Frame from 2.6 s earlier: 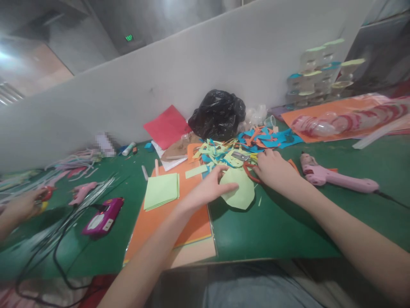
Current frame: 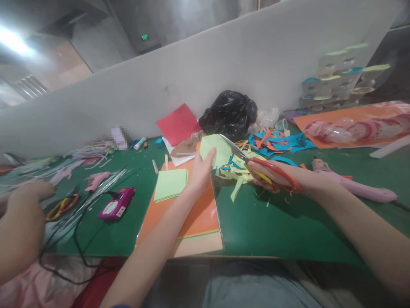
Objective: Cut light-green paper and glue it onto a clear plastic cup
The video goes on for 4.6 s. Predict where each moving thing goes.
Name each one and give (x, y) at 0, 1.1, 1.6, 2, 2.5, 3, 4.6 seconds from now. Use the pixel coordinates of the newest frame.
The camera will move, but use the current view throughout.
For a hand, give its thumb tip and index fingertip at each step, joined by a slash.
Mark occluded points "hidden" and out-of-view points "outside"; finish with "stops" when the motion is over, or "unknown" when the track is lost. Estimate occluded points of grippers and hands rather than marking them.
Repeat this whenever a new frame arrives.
left hand: (216, 148)/(215, 144) (217, 147)/(220, 147) (219, 149)/(218, 150) (220, 148)/(218, 151) (221, 149)/(221, 147) (223, 152)/(222, 150) unknown

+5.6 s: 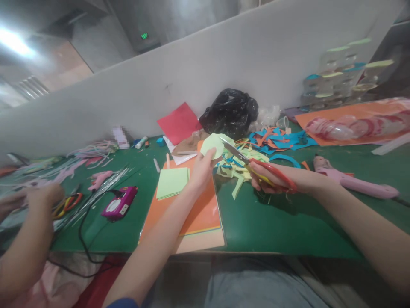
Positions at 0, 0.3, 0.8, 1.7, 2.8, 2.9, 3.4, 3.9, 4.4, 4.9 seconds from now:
left hand: (218, 147)/(217, 142) (217, 147)/(217, 146) (220, 149)/(220, 146) (223, 150)/(221, 146) (219, 149)/(217, 148) (219, 149)/(216, 148) (224, 151)/(222, 150) (226, 153)/(222, 153) (218, 150)/(215, 148) (217, 152)/(219, 150)
right hand: (245, 170)/(259, 184) (244, 166)/(262, 185) (244, 169)/(263, 184) (244, 168)/(262, 188) (246, 168)/(263, 186) (246, 168)/(263, 186) (243, 163)/(258, 184) (245, 168)/(262, 185) (242, 159)/(259, 182) (245, 163)/(262, 187)

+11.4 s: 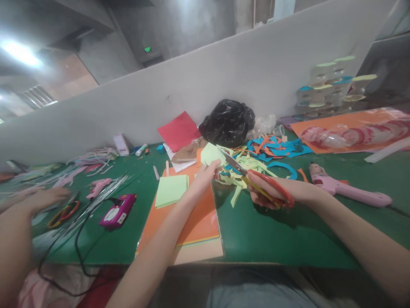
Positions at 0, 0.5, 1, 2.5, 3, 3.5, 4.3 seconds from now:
right hand: (244, 185)/(263, 202) (243, 184)/(266, 202) (239, 177)/(258, 191) (239, 178)/(256, 190) (238, 177)/(261, 196) (240, 179)/(262, 197) (236, 178)/(253, 190)

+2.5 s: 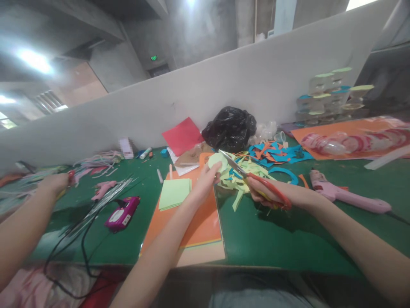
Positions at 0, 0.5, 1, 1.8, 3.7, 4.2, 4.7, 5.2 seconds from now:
clear plastic cup with light-green paper: (217, 164) (215, 162) (215, 163) (216, 164) (220, 163) (228, 175) (235, 180) (235, 179)
red and yellow scissors: (253, 181) (252, 181) (252, 181) (250, 181) (256, 170) (254, 178) stops
left hand: (222, 162)/(219, 165) (221, 162)/(218, 166) (219, 160)/(217, 164) (220, 162)/(218, 162) (220, 161)/(222, 163) (239, 180)/(228, 174) (244, 187)/(235, 174) (242, 189)/(235, 171)
right hand: (240, 181)/(257, 194) (240, 181)/(262, 200) (242, 183)/(263, 201) (238, 182)/(255, 194) (243, 171)/(256, 179) (247, 171)/(249, 176) (241, 187)/(240, 187) (242, 188)/(240, 185)

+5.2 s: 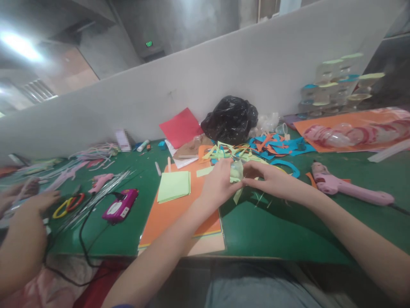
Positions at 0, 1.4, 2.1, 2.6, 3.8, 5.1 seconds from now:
clear plastic cup with light-green paper: (235, 171) (236, 170) (240, 165) (239, 165) (240, 157) (240, 170)
left hand: (242, 181)/(236, 163) (245, 177)/(235, 166) (243, 172)/(236, 161) (241, 171)/(236, 160) (239, 165)/(233, 157) (239, 168)/(236, 163)
right hand: (243, 180)/(241, 177) (243, 172)/(246, 174) (250, 162)/(247, 156) (246, 162)/(248, 161) (254, 156)/(251, 161) (249, 170)/(250, 171)

